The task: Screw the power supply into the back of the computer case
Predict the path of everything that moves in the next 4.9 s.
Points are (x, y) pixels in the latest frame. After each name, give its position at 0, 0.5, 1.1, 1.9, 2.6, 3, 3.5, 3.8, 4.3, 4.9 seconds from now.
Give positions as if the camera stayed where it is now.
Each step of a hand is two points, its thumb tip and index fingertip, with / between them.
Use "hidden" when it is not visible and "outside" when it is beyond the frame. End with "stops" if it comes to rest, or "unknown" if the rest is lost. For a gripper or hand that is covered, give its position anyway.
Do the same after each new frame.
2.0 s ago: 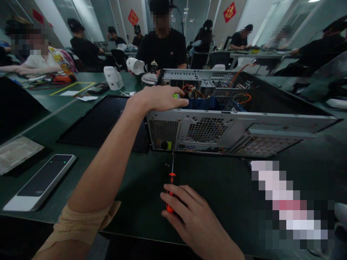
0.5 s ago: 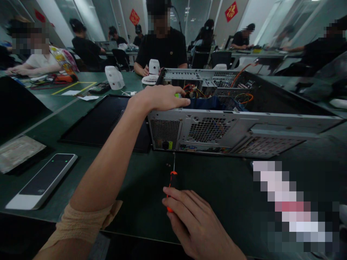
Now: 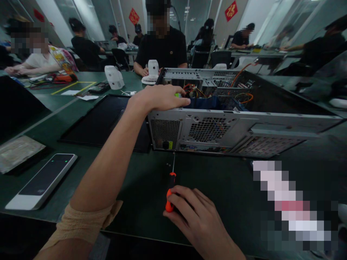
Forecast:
right hand: (169, 210)/(168, 200) (166, 208)/(164, 194) (168, 208)/(162, 194) (178, 206)/(166, 194) (174, 205)/(163, 190) (170, 208)/(165, 204) (175, 210)/(159, 199) (174, 209)/(163, 202) (168, 207)/(161, 196) (167, 206)/(162, 195)

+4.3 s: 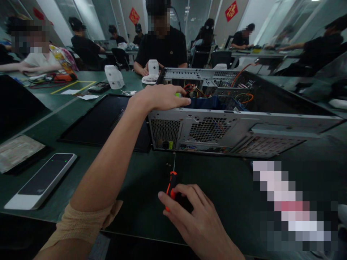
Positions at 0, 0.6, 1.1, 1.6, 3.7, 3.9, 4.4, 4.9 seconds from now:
right hand: (169, 207)/(161, 196) (167, 206)/(162, 195) (169, 204)/(164, 193) (169, 206)/(165, 194) (177, 198)/(177, 201) (174, 197)/(172, 178) (169, 206)/(164, 191) (174, 197)/(167, 188)

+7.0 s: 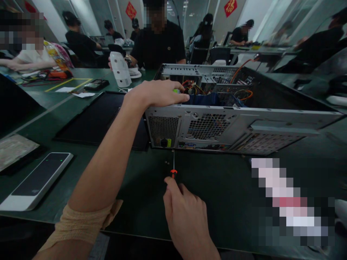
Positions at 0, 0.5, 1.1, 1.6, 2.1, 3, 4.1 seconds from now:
orange and black screwdriver: (173, 182) (174, 183) (175, 183) (175, 183) (175, 183) (181, 184) (182, 185)
right hand: (171, 189)/(165, 179) (169, 186)/(169, 173) (172, 185)/(169, 171) (172, 183)/(169, 168) (173, 184)/(169, 167) (174, 188)/(177, 173) (177, 190)/(179, 173)

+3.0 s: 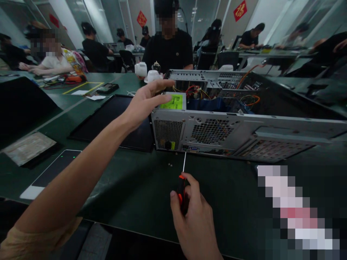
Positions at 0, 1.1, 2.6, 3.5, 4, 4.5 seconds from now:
orange and black screwdriver: (183, 186) (184, 187) (180, 188) (163, 206) (162, 204) (163, 202)
small metal screw: (169, 165) (169, 165) hidden (149, 172) (149, 167) (150, 164)
right hand: (176, 190)/(180, 175) (178, 192)/(182, 175) (176, 193)/(176, 178) (172, 214)/(157, 199) (170, 216)/(156, 198) (170, 213)/(157, 196)

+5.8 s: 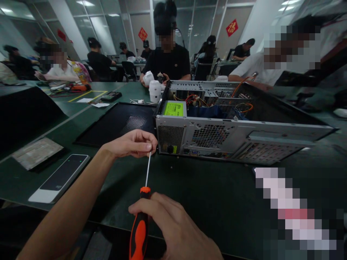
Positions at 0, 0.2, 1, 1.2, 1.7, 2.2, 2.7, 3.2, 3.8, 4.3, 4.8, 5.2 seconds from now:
orange and black screwdriver: (143, 211) (134, 206) (148, 181) (154, 169) (152, 167) (151, 159) (149, 161) (152, 160) (151, 161) stops
small metal screw: (150, 152) (149, 149) (154, 134) (161, 128) (160, 128) (160, 127) stops
left hand: (153, 149)/(153, 152) (151, 145)/(151, 150) (154, 133)/(158, 139) (159, 139)/(165, 143) (158, 142)/(161, 149) unknown
right hand: outside/(129, 211) (119, 258)/(120, 204) (139, 211)/(133, 199) (146, 198)/(138, 185) (141, 197)/(138, 179) (130, 197)/(126, 190) (138, 194)/(137, 187) (139, 200)/(130, 186) (137, 199)/(134, 183) (138, 193)/(132, 185) (141, 197)/(127, 188) (138, 198)/(131, 190)

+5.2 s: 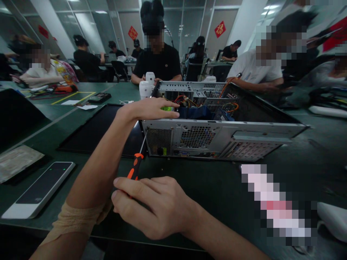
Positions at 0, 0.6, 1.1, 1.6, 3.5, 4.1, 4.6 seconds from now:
right hand: (121, 207)/(115, 198) (132, 198)/(123, 197) (125, 198)/(121, 194) (125, 204)/(114, 187) (121, 197)/(113, 194) (122, 205)/(104, 191) (119, 201)/(103, 191)

